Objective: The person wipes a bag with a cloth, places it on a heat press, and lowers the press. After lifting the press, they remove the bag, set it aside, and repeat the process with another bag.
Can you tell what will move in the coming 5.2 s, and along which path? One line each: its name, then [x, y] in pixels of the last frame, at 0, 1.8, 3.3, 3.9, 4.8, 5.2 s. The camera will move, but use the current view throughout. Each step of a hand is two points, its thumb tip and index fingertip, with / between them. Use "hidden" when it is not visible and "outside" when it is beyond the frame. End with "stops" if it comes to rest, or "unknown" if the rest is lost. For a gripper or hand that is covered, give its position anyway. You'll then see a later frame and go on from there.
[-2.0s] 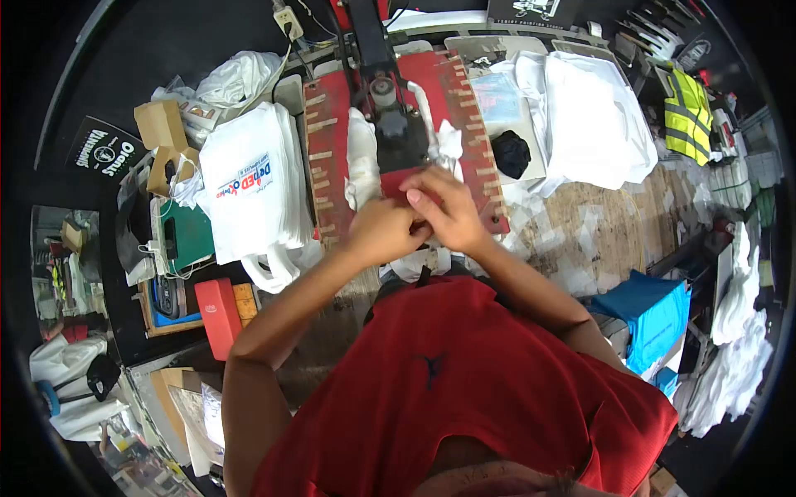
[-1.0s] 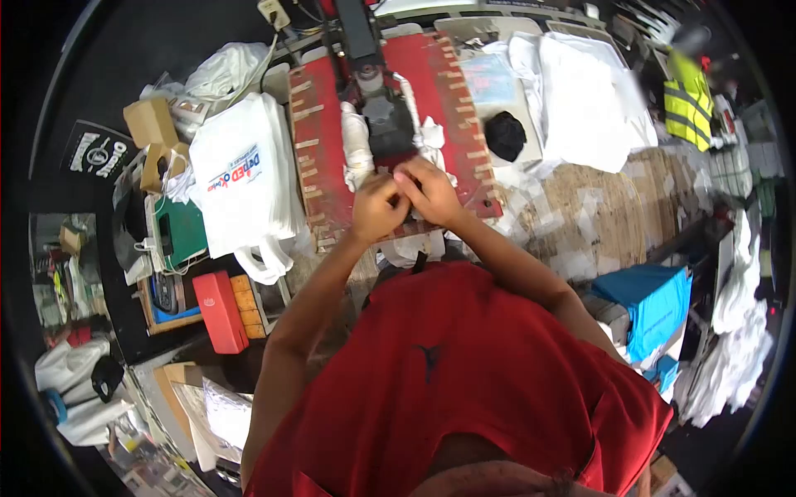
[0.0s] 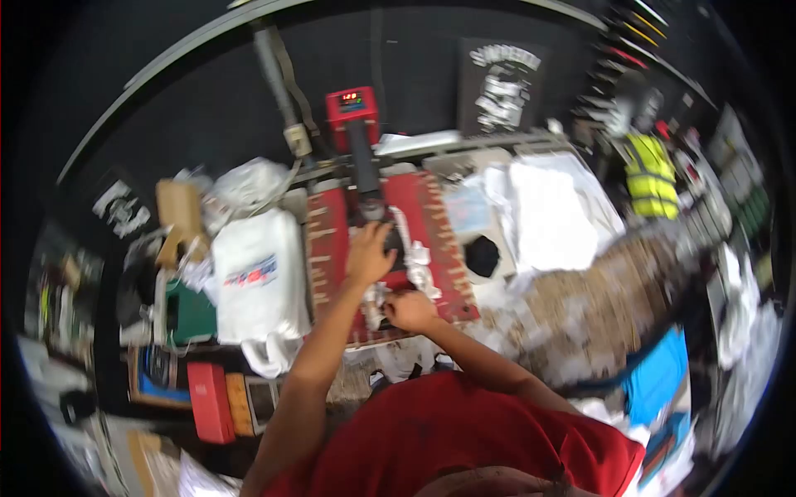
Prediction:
left hand: [393, 248]/[388, 222] outside [385, 228]/[360, 213] [378, 225]/[346, 221] [375, 222]/[356, 227] [354, 270]/[345, 274]
right hand: [387, 305]/[392, 303] [386, 306]/[391, 302] [377, 307]/[392, 306] [378, 334]/[388, 308] [376, 335]/[387, 305] [415, 291]/[416, 286]

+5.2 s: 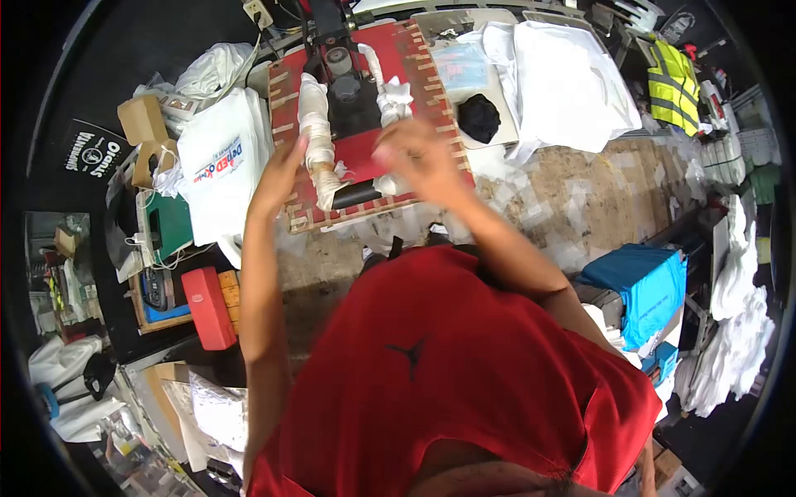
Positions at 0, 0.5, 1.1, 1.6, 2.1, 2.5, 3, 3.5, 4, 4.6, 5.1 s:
black cloth: [479, 118] [482, 151] [485, 191] [456, 204] [414, 195] [374, 170] [335, 146] [306, 129] [414, 121] [313, 146] [367, 109]
white tote bag with printed logo: [378, 223] [378, 223] [378, 223] [378, 223] [378, 223] [360, 180] [350, 170] [347, 158] [351, 149] [354, 148] [345, 146]
left hand: [306, 135]/[303, 142] [358, 306]/[362, 297] [386, 253]/[398, 249] [446, 232]/[455, 187] [419, 207]/[409, 171] [373, 220]/[358, 185] [373, 237]/[356, 204] [369, 241]/[350, 210] [369, 235]/[356, 207] [364, 230]/[349, 204] [368, 234]/[352, 210]
right hand: [380, 154]/[382, 148] [469, 130]/[465, 113] [492, 185]/[486, 183] [474, 223]/[464, 199] [420, 174]/[418, 164] [371, 119]/[371, 102] [300, 131]/[298, 119] [300, 135]/[298, 128] [408, 121]/[408, 112] [311, 146]/[308, 137] [362, 117]/[363, 104]

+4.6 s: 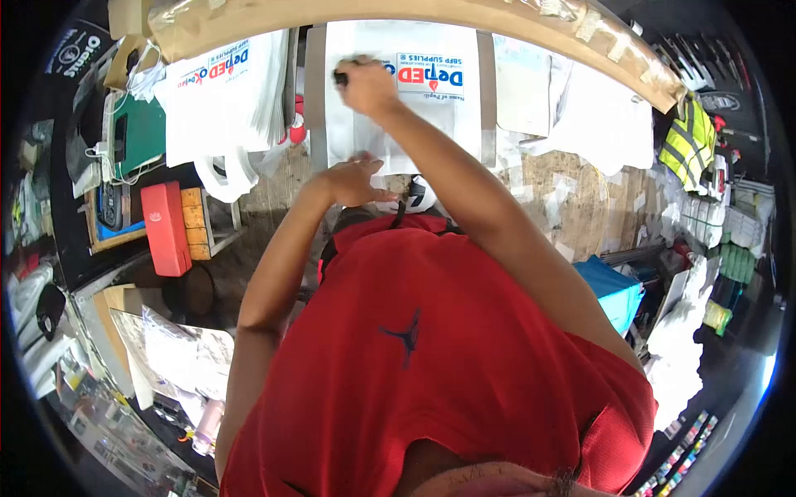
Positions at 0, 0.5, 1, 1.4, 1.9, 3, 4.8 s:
black cloth: [345, 75] [421, 54] [446, 53] [464, 93] [334, 60] [343, 75] [514, 244]
left hand: [391, 195]/[373, 155] [393, 198]/[375, 162] [386, 196]/[370, 159] [388, 189]/[371, 155] [380, 174]/[364, 151] [341, 112]/[331, 96] [338, 150]/[327, 136]
right hand: [344, 75]/[344, 64] [414, 61]/[420, 47] [443, 58]/[443, 50] [459, 94]/[457, 85] [332, 64]/[332, 56] [345, 84]/[337, 70] [520, 233]/[521, 233]

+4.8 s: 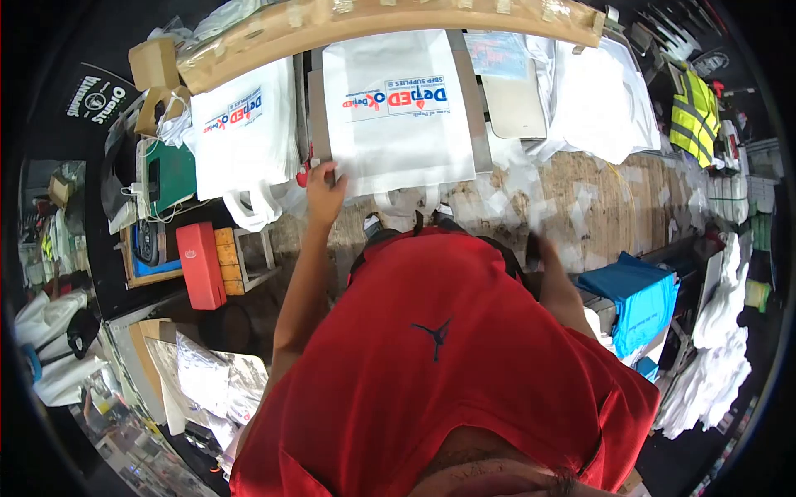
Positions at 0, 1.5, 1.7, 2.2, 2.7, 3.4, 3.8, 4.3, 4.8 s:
black cloth: [534, 251] [501, 102] [501, 102] [501, 102] [501, 102] [502, 102] [503, 102] stops
white tote bag with printed logo: [396, 112] [218, 120] [233, 126] [238, 126] [263, 122] [245, 131] stops
left hand: [345, 173]/[333, 162] [179, 175]/[185, 175] [202, 181]/[203, 191] [175, 124]/[178, 134] [201, 82]/[205, 86] [263, 198]/[273, 200] [352, 249]/[351, 251] [361, 240]/[364, 244] [409, 231]/[407, 227]
right hand: [538, 240]/[540, 240] [259, 150]/[265, 151] [249, 155]/[261, 153] [253, 95]/[281, 77] [247, 75]/[290, 59] [283, 182]/[283, 176] [515, 112]/[517, 108] [560, 126]/[574, 121] [629, 134]/[631, 130]

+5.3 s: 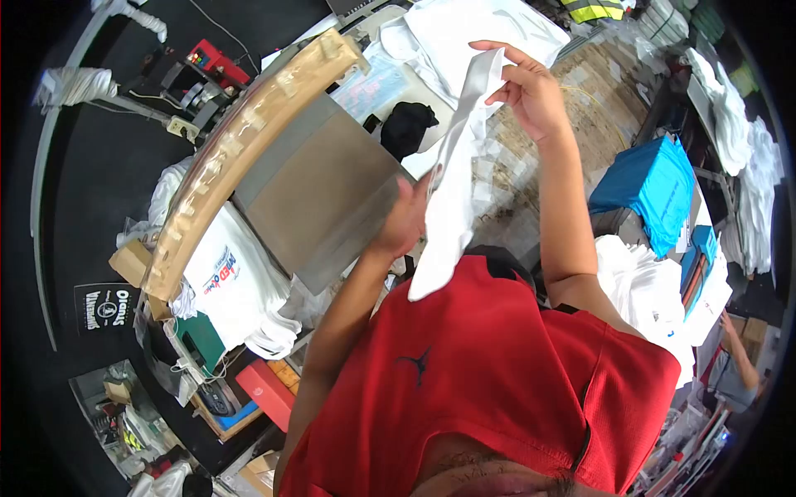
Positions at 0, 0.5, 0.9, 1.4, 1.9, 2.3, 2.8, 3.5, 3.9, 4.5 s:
plain white tote bag: [458, 174] [395, 164] [434, 156] [371, 189] [322, 190] [323, 193] [325, 196] [328, 199] [326, 198] [322, 202]
left hand: [413, 185]/[440, 170] [344, 226]/[345, 207] [308, 249]/[336, 240] [313, 219]/[320, 202] [286, 223]/[281, 224] [305, 242]/[293, 238] [303, 241]/[291, 240] [321, 272]/[308, 271] [319, 272]/[309, 272] [319, 259]/[310, 257]
right hand: [500, 69]/[479, 49] [437, 75]/[431, 92] [438, 101]/[434, 55] [430, 186]/[407, 136] [390, 188]/[391, 162] [368, 224]/[362, 210] [403, 269]/[386, 258] [401, 199]/[405, 189] [398, 200]/[402, 181] [337, 247]/[319, 215]

